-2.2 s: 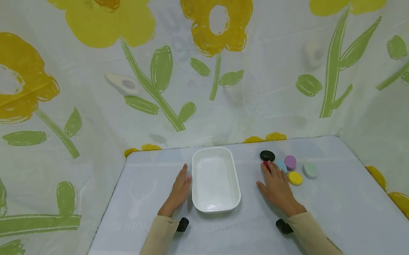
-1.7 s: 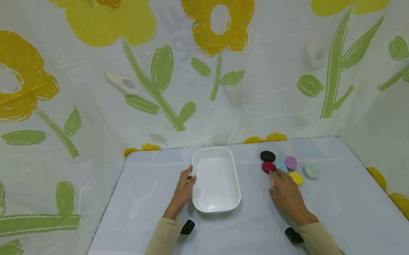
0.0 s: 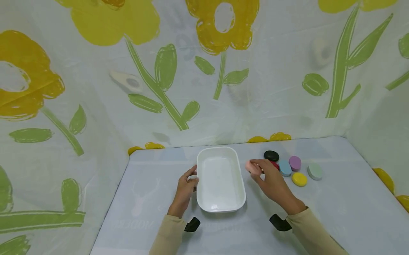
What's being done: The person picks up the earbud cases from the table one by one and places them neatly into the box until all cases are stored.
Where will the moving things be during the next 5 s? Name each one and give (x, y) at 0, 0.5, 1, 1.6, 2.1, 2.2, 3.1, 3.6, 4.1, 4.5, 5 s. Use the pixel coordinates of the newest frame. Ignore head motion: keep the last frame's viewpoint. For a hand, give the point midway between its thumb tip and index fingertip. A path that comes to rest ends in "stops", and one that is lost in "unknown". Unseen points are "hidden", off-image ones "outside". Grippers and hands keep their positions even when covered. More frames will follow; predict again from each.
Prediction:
pink earbud case: (252, 169) (231, 160) (220, 161) (216, 164) (212, 167) stops
red round earbud case: (274, 166) (274, 166) (274, 166) (274, 166) (274, 166) (274, 166) (271, 166) (269, 169) (265, 172) (262, 168) (244, 160)
right hand: (251, 169) (229, 162) (217, 161) (217, 160) (232, 157) (239, 157) (272, 168) (269, 169) (263, 173) (259, 169) (242, 160)

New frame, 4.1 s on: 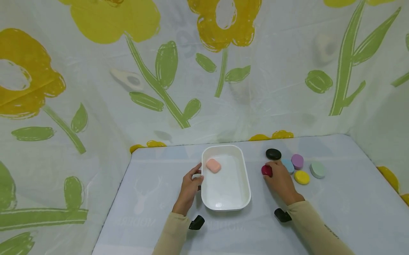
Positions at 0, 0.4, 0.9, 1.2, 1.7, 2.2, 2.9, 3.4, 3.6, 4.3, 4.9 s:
red round earbud case: (267, 171) (263, 166) (246, 158) (235, 156) (227, 160) (228, 164) stops
right hand: (264, 171) (261, 167) (244, 158) (232, 157) (225, 161) (226, 162) (254, 162) (282, 171) (292, 173) (310, 179) (303, 180)

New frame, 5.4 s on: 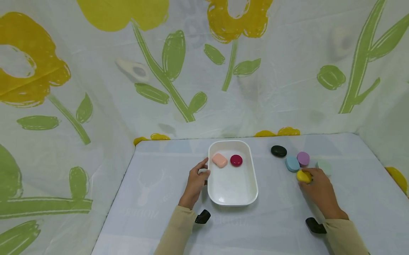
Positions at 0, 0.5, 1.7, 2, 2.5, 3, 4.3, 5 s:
yellow round earbud case: (304, 176) (290, 170) (230, 158) (226, 160) (223, 167) (220, 176) stops
right hand: (302, 178) (287, 172) (227, 159) (223, 162) (219, 171) (226, 168) (292, 164) (288, 165)

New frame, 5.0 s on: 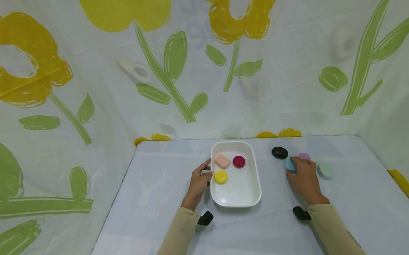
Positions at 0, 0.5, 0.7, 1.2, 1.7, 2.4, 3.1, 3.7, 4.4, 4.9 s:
blue oval earbud case: (291, 164) (284, 169) (280, 170) (263, 161) (245, 160) (234, 166) (233, 171) (237, 175) stops
right hand: (289, 166) (281, 170) (277, 171) (261, 161) (243, 161) (230, 169) (230, 174) (239, 170) (283, 166) (314, 166)

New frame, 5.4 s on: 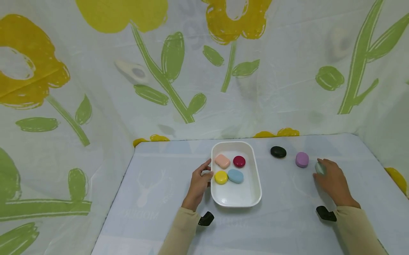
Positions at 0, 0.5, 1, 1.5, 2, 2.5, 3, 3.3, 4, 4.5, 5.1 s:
mint green earbud case: (321, 169) (316, 170) (293, 164) (266, 162) (247, 166) (233, 179) (228, 188) (227, 189) stops
right hand: (319, 168) (315, 169) (285, 164) (260, 164) (243, 168) (229, 182) (224, 191) (224, 193) (243, 177) (291, 159) (298, 159)

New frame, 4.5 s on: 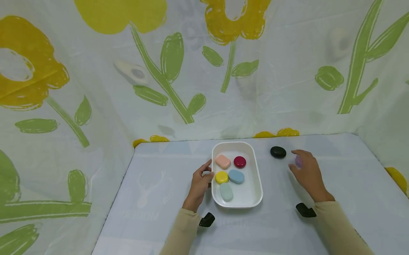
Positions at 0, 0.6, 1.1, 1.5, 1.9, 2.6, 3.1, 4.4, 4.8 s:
purple earbud case: (300, 161) (300, 160) (296, 165) (278, 163) (257, 169) (243, 184) (241, 190) stops
right hand: (291, 159) (298, 159) (293, 163) (274, 163) (252, 170) (237, 188) (235, 193) (276, 154) (276, 154)

